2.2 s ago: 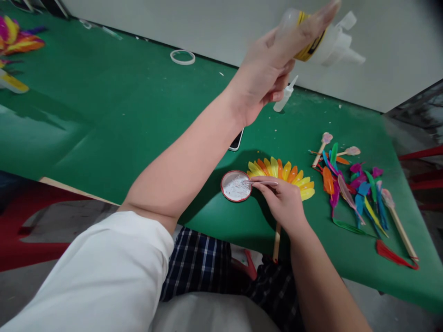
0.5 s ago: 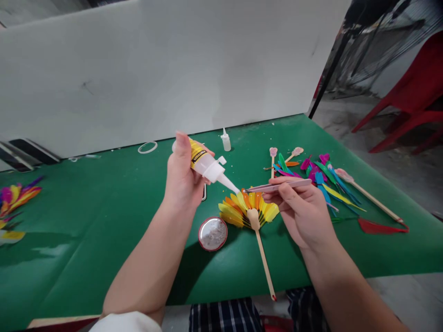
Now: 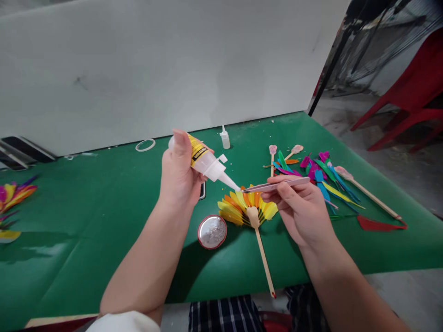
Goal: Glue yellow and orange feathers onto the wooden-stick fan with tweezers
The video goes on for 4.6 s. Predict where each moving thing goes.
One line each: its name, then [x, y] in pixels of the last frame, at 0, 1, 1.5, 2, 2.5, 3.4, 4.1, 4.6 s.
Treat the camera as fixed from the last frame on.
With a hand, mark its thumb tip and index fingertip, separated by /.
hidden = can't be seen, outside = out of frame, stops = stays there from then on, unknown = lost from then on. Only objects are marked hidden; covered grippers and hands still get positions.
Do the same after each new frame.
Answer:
glue bottle with yellow label: [202, 159] [208, 161] [210, 159] [211, 160] [214, 147] [223, 156] [224, 167] [225, 169]
pink tweezers: [277, 185] [278, 184] [279, 183] [279, 182] [282, 176] [287, 173] [265, 188] [262, 191]
left hand: [174, 120]/[205, 154] [189, 125]/[211, 153] [196, 125]/[217, 152] [201, 126]/[219, 153] [202, 130]/[218, 143] [227, 161]/[221, 156] [232, 177]/[226, 161] [213, 160]/[217, 155]
right hand: [278, 183]/[270, 180] [278, 181]/[269, 179] [279, 180]/[273, 178] [280, 179]/[274, 177] [282, 173]/[277, 172] [283, 173]/[280, 172] [260, 190]/[254, 187] [264, 192]/[254, 188]

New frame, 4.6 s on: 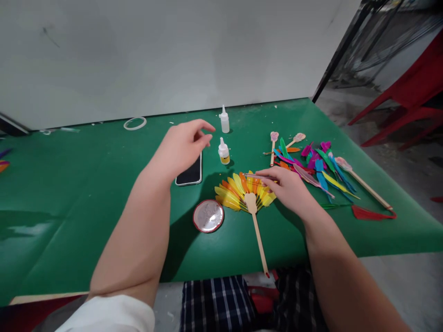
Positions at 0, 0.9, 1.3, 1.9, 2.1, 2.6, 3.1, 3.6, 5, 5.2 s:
pink tweezers: [262, 177] [257, 179] [258, 179] [257, 180] [257, 180] [257, 180] [258, 180] [258, 180] [277, 156] [282, 159]
left hand: [212, 140]/[217, 135] [230, 178]/[240, 179] [234, 177]/[239, 179] [236, 179]/[244, 182] [237, 179]/[245, 183] [238, 179]/[244, 183] [237, 177]/[245, 184] [236, 177]/[245, 184] [229, 135]/[215, 116] [232, 157]/[214, 128]
right hand: [263, 178]/[254, 174] [263, 179]/[254, 177] [264, 180]/[254, 177] [263, 181]/[252, 177] [262, 181]/[253, 177] [263, 181]/[253, 178] [262, 181]/[251, 178] [263, 180]/[251, 178] [281, 160]/[276, 152] [284, 157]/[276, 156]

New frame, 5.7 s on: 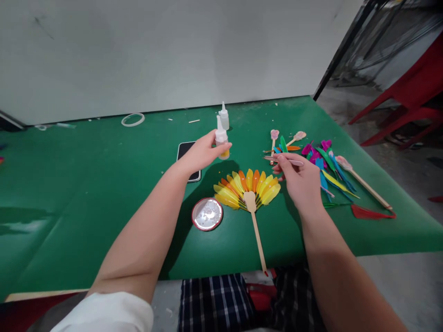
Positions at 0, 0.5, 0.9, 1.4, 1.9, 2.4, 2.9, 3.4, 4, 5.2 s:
glue bottle with yellow label: [222, 141] [193, 108] [146, 90] [110, 97] [164, 171] [179, 174] [179, 171] [182, 172] [183, 170] [177, 175]
pink tweezers: [284, 160] [268, 168] [241, 191] [231, 199] [230, 201] [228, 202] [227, 202] [227, 202] [230, 200] [238, 186]
left hand: [231, 145]/[226, 143] [200, 99]/[197, 113] [144, 74]/[150, 89] [61, 99]/[112, 104] [149, 146]/[166, 173] [167, 151]/[184, 173] [168, 151]/[189, 166] [170, 151]/[192, 165] [175, 152]/[191, 167] [169, 156]/[175, 179]
right hand: [279, 156]/[274, 156] [260, 168]/[258, 160] [231, 192]/[230, 186] [223, 202]/[219, 198] [222, 203]/[218, 202] [221, 205]/[217, 204] [221, 204]/[217, 205] [221, 204]/[217, 204] [221, 202]/[218, 202] [232, 185]/[234, 184]

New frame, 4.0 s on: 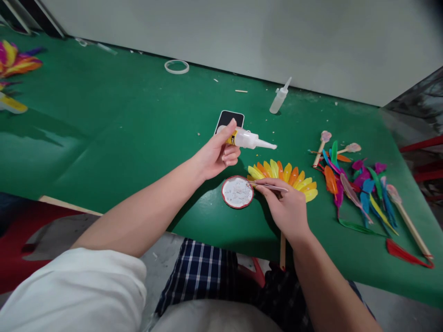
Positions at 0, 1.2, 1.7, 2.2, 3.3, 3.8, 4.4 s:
glue bottle with yellow label: [242, 137] [232, 141] [234, 143] [235, 144] [236, 145] [243, 146] [251, 149]
pink tweezers: [269, 186] [290, 176] [287, 178] [285, 179] [287, 179] [297, 175] [315, 177]
left hand: [235, 115]/[244, 138] [230, 116]/[223, 144] [234, 122]/[226, 145] [233, 122]/[226, 147] [235, 124]/[226, 148] [243, 127]/[244, 148] [252, 143]/[245, 144]
right hand: [258, 185]/[254, 184] [286, 173]/[284, 172] [283, 174]/[280, 174] [278, 176]/[276, 174] [281, 175]/[278, 174] [288, 171]/[286, 170] [314, 175]/[311, 172]

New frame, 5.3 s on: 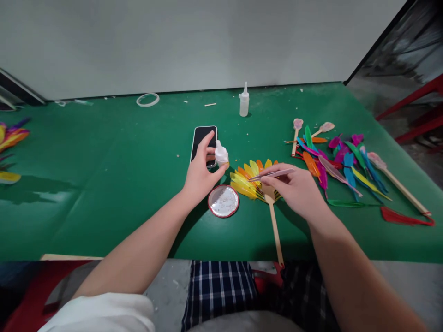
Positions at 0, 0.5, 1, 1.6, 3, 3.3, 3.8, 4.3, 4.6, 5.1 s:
pink tweezers: [273, 174] [271, 182] [265, 187] stops
left hand: [229, 166]/[214, 134] [230, 163]/[216, 133] [221, 168]/[223, 151] [232, 188]/[238, 191] stops
right hand: [262, 177]/[259, 178] [263, 185]/[255, 182] [265, 189]/[253, 185] [263, 191]/[251, 189] stops

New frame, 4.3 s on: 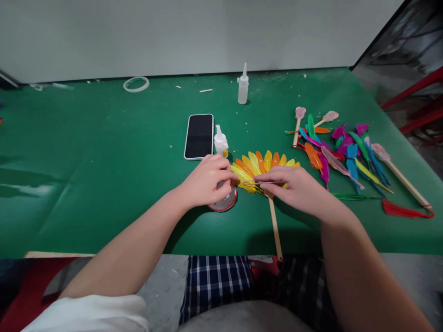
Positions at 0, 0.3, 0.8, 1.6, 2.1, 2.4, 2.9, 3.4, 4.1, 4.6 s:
pink tweezers: [264, 182] [264, 182] [263, 183] [263, 182] [262, 183] [262, 183] [279, 164] [249, 187] [244, 183] [246, 178]
left hand: [230, 181]/[239, 183] [230, 181]/[239, 183] [231, 181]/[238, 183] [231, 182]/[238, 183] [232, 182]/[238, 183] [231, 182]/[238, 183] [208, 157]/[222, 160] [198, 148]/[213, 150] stops
right hand: [263, 184]/[253, 182] [262, 184]/[252, 182] [261, 185]/[251, 183] [262, 184]/[251, 182] [260, 186]/[251, 184] [261, 185]/[251, 183] [271, 170]/[267, 161] [237, 193]/[231, 189] [236, 186]/[230, 185] [241, 179]/[236, 179]

